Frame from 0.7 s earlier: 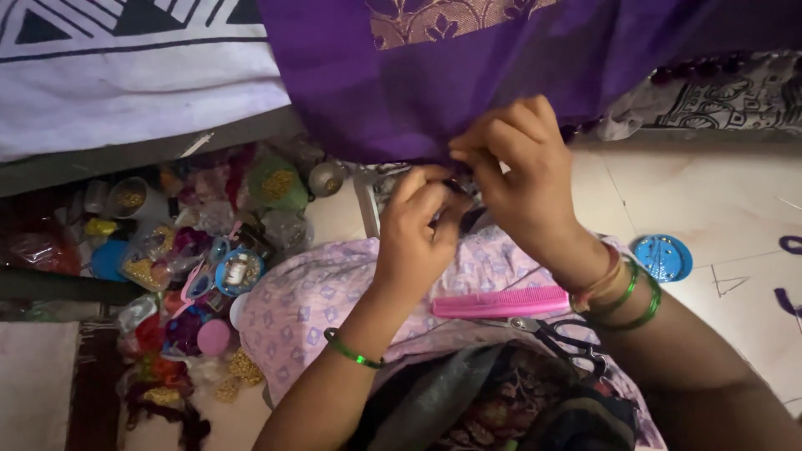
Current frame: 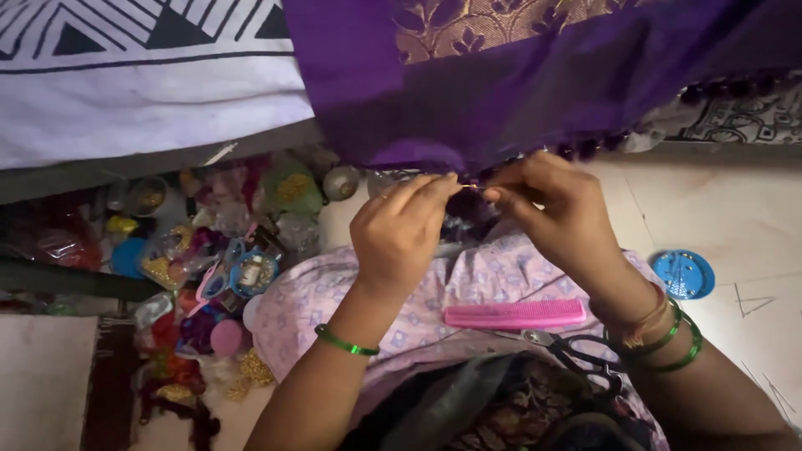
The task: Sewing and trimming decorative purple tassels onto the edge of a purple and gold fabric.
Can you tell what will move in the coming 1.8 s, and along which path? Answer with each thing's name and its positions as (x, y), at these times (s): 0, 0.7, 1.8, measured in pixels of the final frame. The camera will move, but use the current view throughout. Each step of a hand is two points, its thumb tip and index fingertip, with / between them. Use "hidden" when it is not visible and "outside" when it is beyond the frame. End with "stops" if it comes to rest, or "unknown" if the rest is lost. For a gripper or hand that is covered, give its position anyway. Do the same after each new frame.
left hand: (444, 191)/(451, 174) (456, 183)/(450, 189) (459, 198)/(451, 191)
right hand: (492, 196)/(492, 189) (513, 193)/(494, 181) (474, 193)/(466, 178)

